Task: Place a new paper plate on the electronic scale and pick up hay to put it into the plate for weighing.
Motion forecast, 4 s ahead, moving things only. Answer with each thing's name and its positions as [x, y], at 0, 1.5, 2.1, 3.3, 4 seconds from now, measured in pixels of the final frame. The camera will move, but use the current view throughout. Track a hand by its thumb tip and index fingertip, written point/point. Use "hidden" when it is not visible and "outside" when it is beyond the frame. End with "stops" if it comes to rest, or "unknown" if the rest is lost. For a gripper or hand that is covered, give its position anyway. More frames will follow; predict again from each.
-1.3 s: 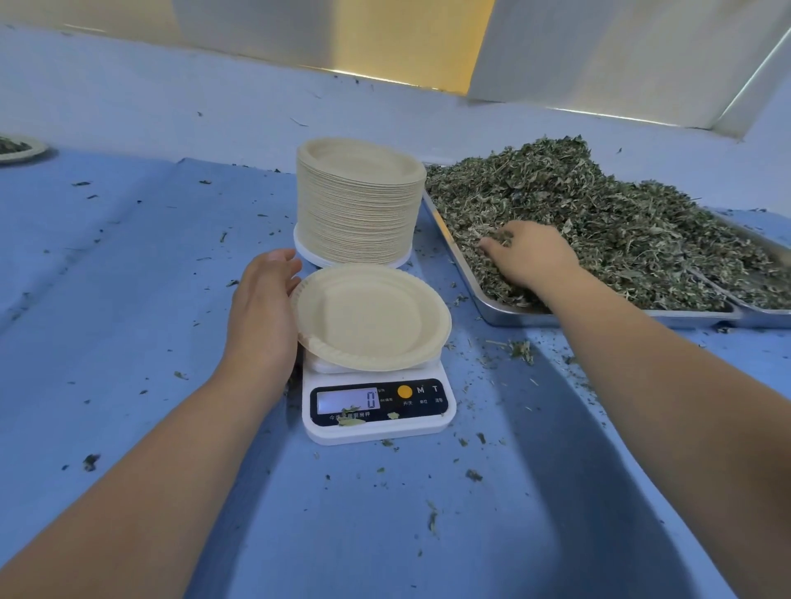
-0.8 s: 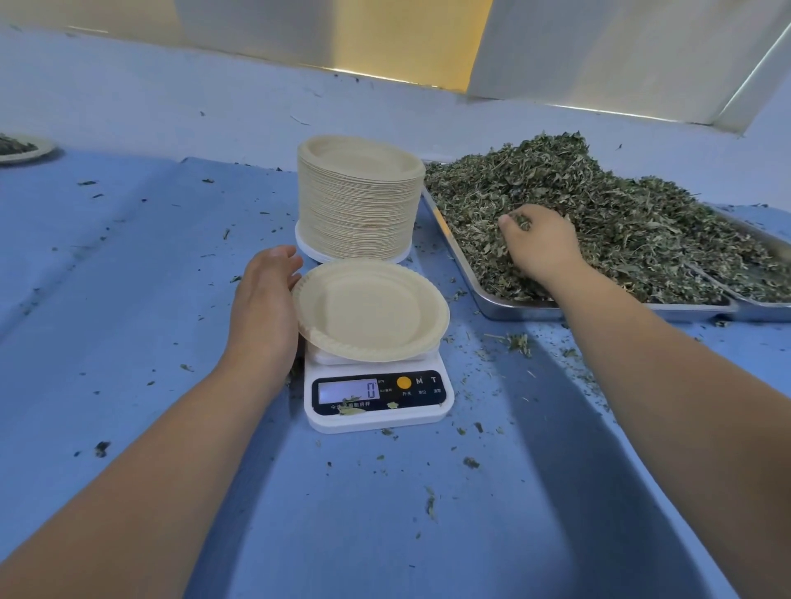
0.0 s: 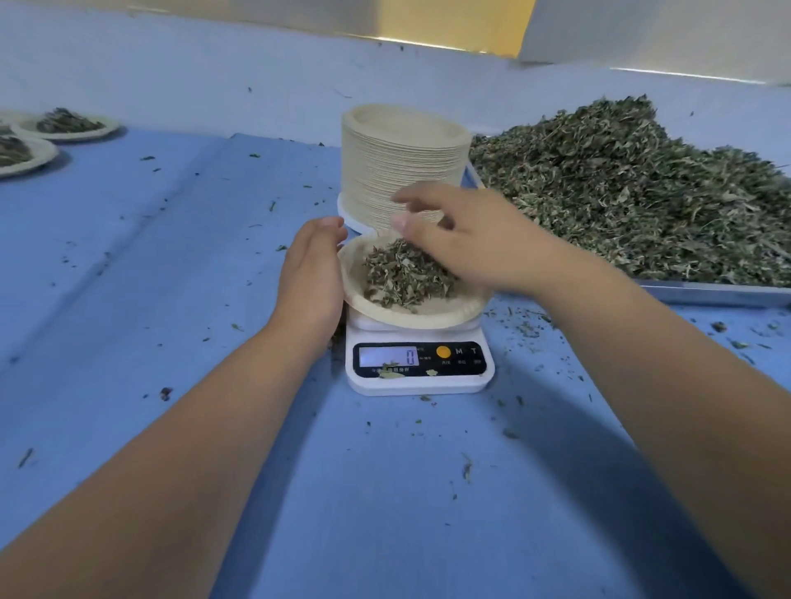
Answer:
left hand: [334, 223]/[355, 224] [323, 230]/[342, 223] [326, 227]/[338, 220] [329, 231]/[348, 226] [335, 230]/[353, 236]
right hand: [395, 214]/[393, 192] [527, 338]/[509, 328] [513, 343]/[508, 310] [451, 268]/[433, 273] [515, 239]/[544, 277]

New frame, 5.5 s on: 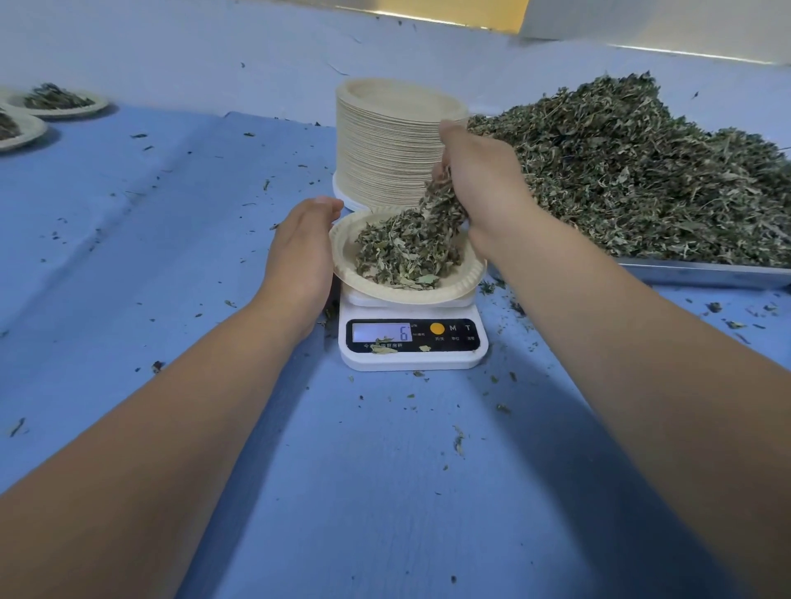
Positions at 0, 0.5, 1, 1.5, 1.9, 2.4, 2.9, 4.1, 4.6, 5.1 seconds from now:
small clump of dried hay: [442, 207] [439, 228] hidden hidden hidden hidden hidden hidden hidden hidden
pinch of dried hay: hidden hidden hidden hidden hidden hidden hidden hidden [397, 195] [548, 162]
left hand: [331, 207]/[347, 219] [334, 208]/[344, 229] [325, 197]/[355, 205] [342, 209]/[363, 197] [330, 202]/[350, 196] stops
right hand: [443, 126]/[438, 166] [409, 110]/[438, 161] [323, 168]/[356, 196] [384, 195]/[371, 199] [504, 201]/[491, 204] [474, 287]/[465, 279] [534, 301]/[515, 304] [397, 177]/[394, 183] [388, 182]/[393, 188] [531, 155]/[534, 149]

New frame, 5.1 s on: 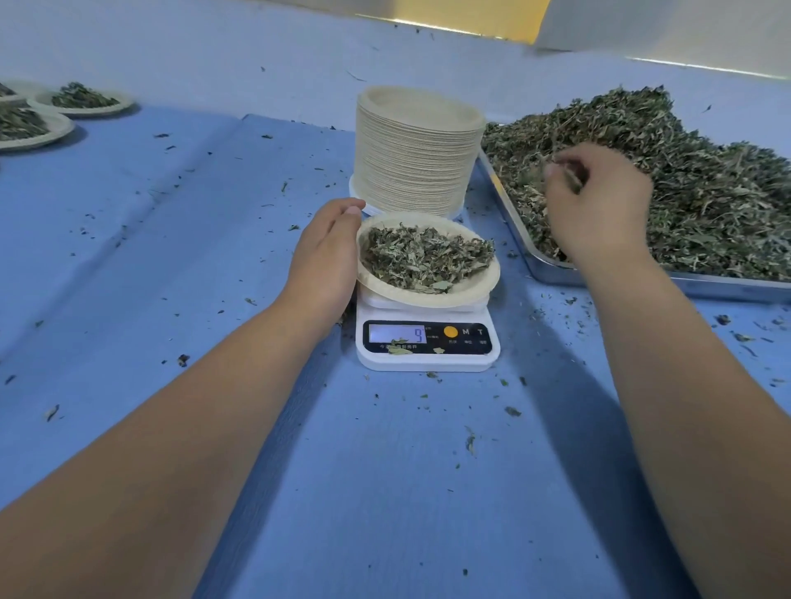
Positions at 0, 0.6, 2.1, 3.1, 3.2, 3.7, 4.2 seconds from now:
pinch of dried hay: hidden hidden hidden hidden hidden [413, 207] [568, 162]
left hand: [346, 208]/[368, 201] [353, 212]/[370, 202] [366, 206]/[391, 199] [378, 213]/[410, 215] [367, 205]/[396, 208] [358, 204]/[392, 206] [343, 204]/[370, 195]
right hand: [547, 166]/[549, 160] [520, 227]/[512, 231] [477, 197]/[476, 185] [419, 233]/[415, 202] [399, 243]/[395, 207] [417, 194]/[406, 192] [561, 152]/[549, 138]

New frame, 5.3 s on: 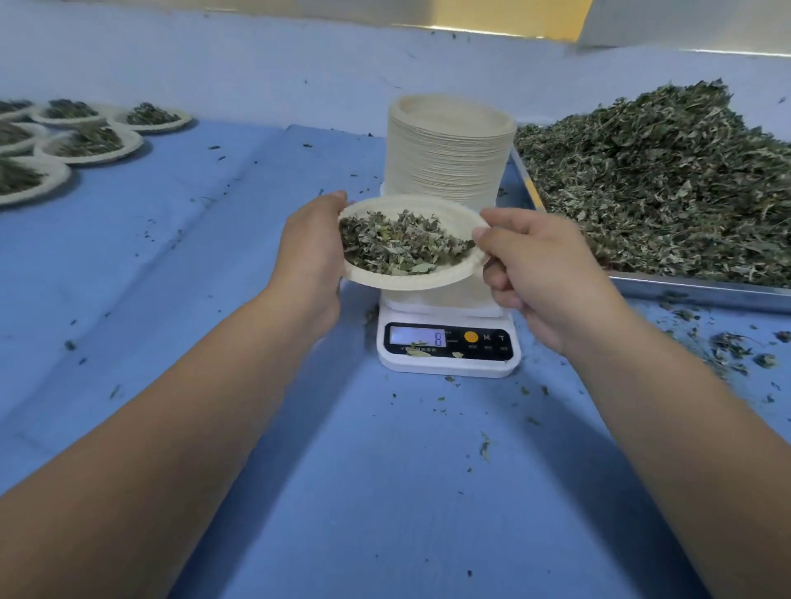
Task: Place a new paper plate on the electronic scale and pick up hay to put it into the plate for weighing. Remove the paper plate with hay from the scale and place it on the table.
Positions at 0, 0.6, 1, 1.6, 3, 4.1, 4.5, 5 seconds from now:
beige paper plate: [413, 242] outside outside hidden hidden hidden hidden hidden
beige paper plate: [452, 117] hidden hidden hidden [467, 109] [528, 186] [475, 236] [438, 259]
handful of dried hay: [404, 242] outside outside hidden hidden hidden hidden hidden
left hand: [346, 202]/[360, 212] outside unknown
right hand: [479, 230]/[478, 214] outside outside outside [543, 247]/[548, 237] [548, 233]/[613, 161] [535, 246]/[522, 209] [534, 267]/[498, 225]

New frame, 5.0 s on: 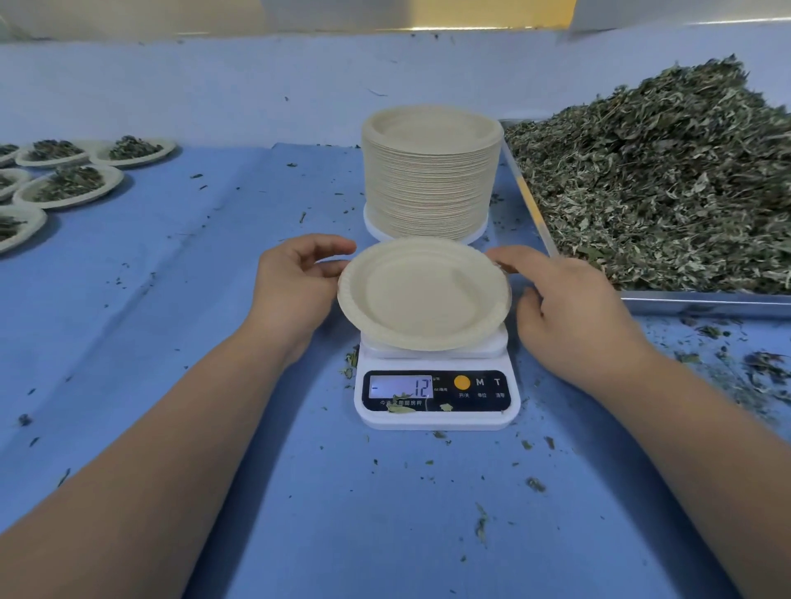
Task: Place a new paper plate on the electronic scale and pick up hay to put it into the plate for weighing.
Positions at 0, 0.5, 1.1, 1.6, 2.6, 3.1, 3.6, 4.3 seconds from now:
handful of dried hay: hidden hidden hidden [581, 238] [609, 214] [445, 222] [416, 288] [416, 288]
left hand: [349, 284]/[348, 250] [326, 247]/[345, 237] [341, 246]/[359, 237] [362, 252]/[383, 254] [356, 253]/[381, 262] [361, 260]/[374, 273] [355, 250]/[379, 244] [361, 257]/[376, 254]
right hand: [534, 292]/[490, 248] [563, 249]/[588, 228] [539, 245]/[574, 227] [554, 236]/[573, 240] [590, 202]/[586, 201] [430, 191]/[421, 185] [518, 228]/[508, 238] [566, 330]/[546, 334]

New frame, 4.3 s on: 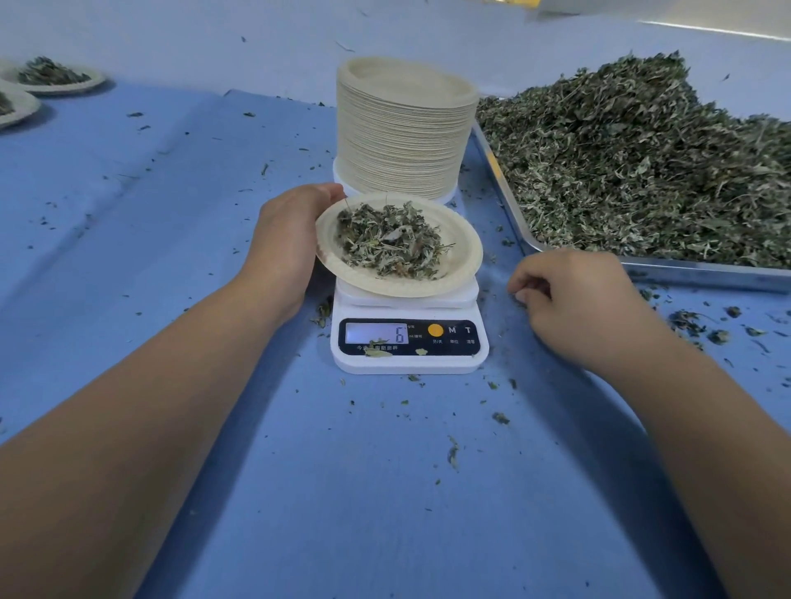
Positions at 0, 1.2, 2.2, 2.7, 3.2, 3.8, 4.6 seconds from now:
left hand: [340, 202]/[353, 203] [314, 188]/[344, 195] [299, 177]/[333, 193] [312, 178]/[337, 186] [332, 190]/[349, 193] [328, 206]/[347, 197] [327, 207]/[347, 197]
right hand: [528, 287]/[510, 291] [539, 213]/[550, 236] [417, 90]/[430, 156] [441, 175]/[423, 194] [461, 202]/[449, 195] [519, 213]/[527, 222] [537, 212]/[534, 213]

